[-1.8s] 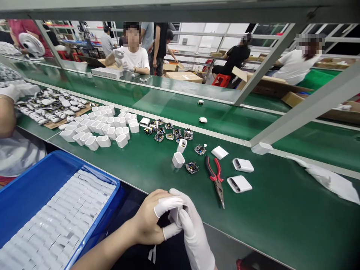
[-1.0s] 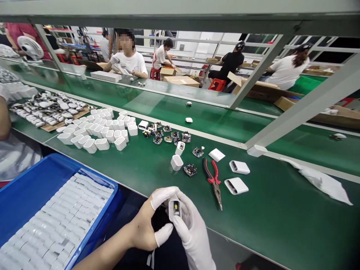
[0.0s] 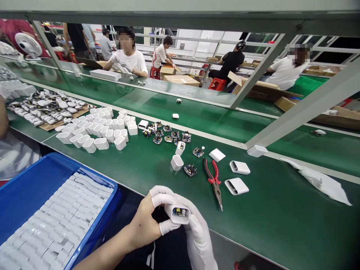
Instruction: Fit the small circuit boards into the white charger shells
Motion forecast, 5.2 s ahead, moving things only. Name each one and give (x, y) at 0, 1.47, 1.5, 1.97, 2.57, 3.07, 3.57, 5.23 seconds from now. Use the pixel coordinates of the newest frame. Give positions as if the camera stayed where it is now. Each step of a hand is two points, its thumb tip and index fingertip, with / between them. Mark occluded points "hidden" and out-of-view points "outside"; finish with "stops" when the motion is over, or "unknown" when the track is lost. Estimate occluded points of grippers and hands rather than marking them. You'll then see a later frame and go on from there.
white charger shell: (178, 214) hidden hidden (225, 131) (198, 103) (198, 103) (198, 103) hidden
left hand: (181, 225)/(176, 205) (210, 211)/(225, 204) (213, 209)/(229, 206) (177, 142)/(181, 140) (178, 148)/(183, 140) (179, 154)/(182, 140) (179, 152)/(185, 144) (179, 150)/(184, 153)
right hand: (190, 209)/(175, 197) (203, 208)/(205, 197) (208, 207)/(208, 197) (229, 132)/(229, 137) (204, 129)/(206, 128) (182, 166)/(179, 154) (183, 168)/(178, 158) unknown

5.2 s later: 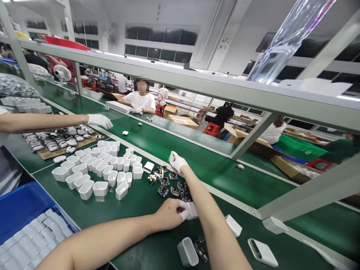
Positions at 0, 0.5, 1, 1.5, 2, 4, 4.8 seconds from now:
white charger shell: hidden (169, 158) (199, 174) (208, 199) stops
white charger shell with board inside: (191, 211) (193, 211) (192, 212) (194, 213) (191, 222) (222, 197) (223, 196)
left hand: (187, 213)/(192, 218) (189, 214)/(193, 219) (188, 213)/(193, 217) (184, 218)/(192, 205) (188, 231)/(191, 211) (192, 228)/(199, 224) (192, 230)/(198, 226)

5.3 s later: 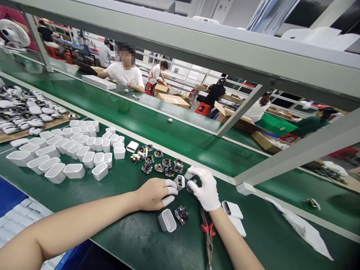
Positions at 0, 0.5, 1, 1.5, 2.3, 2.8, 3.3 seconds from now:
white charger shell: (179, 183) (177, 184) (168, 259) (175, 265) outside outside outside
white charger shell with board inside: (190, 174) (185, 181) (180, 190) stops
red-handled pliers: (208, 229) (208, 229) (210, 245) (242, 269) hidden hidden outside
small circuit board: (180, 181) (181, 221) outside outside outside outside hidden
left hand: (173, 198)/(178, 196) (177, 205)/(180, 174) outside/(190, 261) outside outside outside outside
right hand: (187, 178)/(188, 170) (178, 191)/(181, 187) (201, 215)/(213, 232) (262, 253)/(243, 231) unknown

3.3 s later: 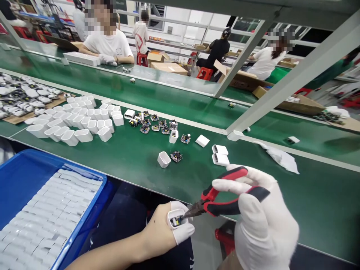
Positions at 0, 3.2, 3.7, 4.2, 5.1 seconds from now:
white charger shell: (177, 220) (189, 238) (183, 236) (155, 179) (169, 152)
red-handled pliers: (207, 205) hidden hidden (224, 162) (233, 178)
small circuit board: (177, 221) (189, 240) (183, 238) (190, 168) (195, 163)
left hand: (195, 233)/(188, 223) (197, 239)/(183, 238) (185, 242)/(173, 241) (163, 184)/(162, 172) (176, 159)/(174, 148)

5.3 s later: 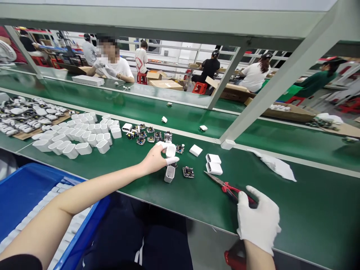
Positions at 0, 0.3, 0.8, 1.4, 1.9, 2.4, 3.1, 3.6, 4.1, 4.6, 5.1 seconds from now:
white charger shell: (170, 151) (191, 156) (194, 161) stops
white charger shell: (169, 174) (169, 174) (169, 174) (169, 174) (169, 176) (169, 179) (161, 177) (161, 177) (161, 177) (162, 184) (161, 187)
circuit board with white cover: (203, 128) (203, 128) (203, 128) (224, 111) (181, 184) (184, 188) (178, 204) (172, 202) (175, 206) (180, 194) (167, 186)
left hand: (176, 159)/(174, 148) (187, 158)/(198, 154) (189, 128)/(190, 122) (199, 124)/(200, 113) (177, 194)/(179, 165) (169, 187)/(174, 171) (174, 215)/(178, 188) (173, 220)/(167, 189) (171, 208)/(170, 191) (165, 191)/(167, 168) (163, 200)/(166, 181)
right hand: (241, 192)/(245, 187) (228, 186)/(230, 179) (226, 187)/(229, 181) (226, 187)/(228, 179) (181, 190)/(184, 175) (198, 184)/(181, 180) (192, 196)/(171, 186) (181, 219)/(179, 188) (169, 210)/(180, 190) (182, 196)/(177, 184) (165, 194)/(170, 178)

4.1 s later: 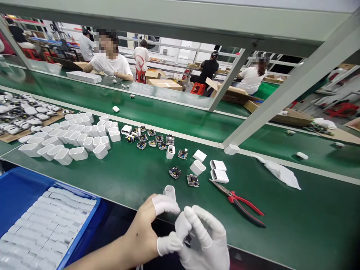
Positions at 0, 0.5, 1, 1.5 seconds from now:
white charger shell: (169, 194) (166, 197) (166, 202) (163, 201)
circuit board with white cover: (183, 227) (189, 212) (174, 202) (167, 201)
left hand: (180, 233)/(178, 210) (169, 203)/(170, 177) (167, 214)/(170, 192) (167, 214)/(171, 196)
right hand: (175, 229)/(189, 209) (191, 215)/(183, 197) (170, 210)/(175, 190) (165, 208)/(169, 188)

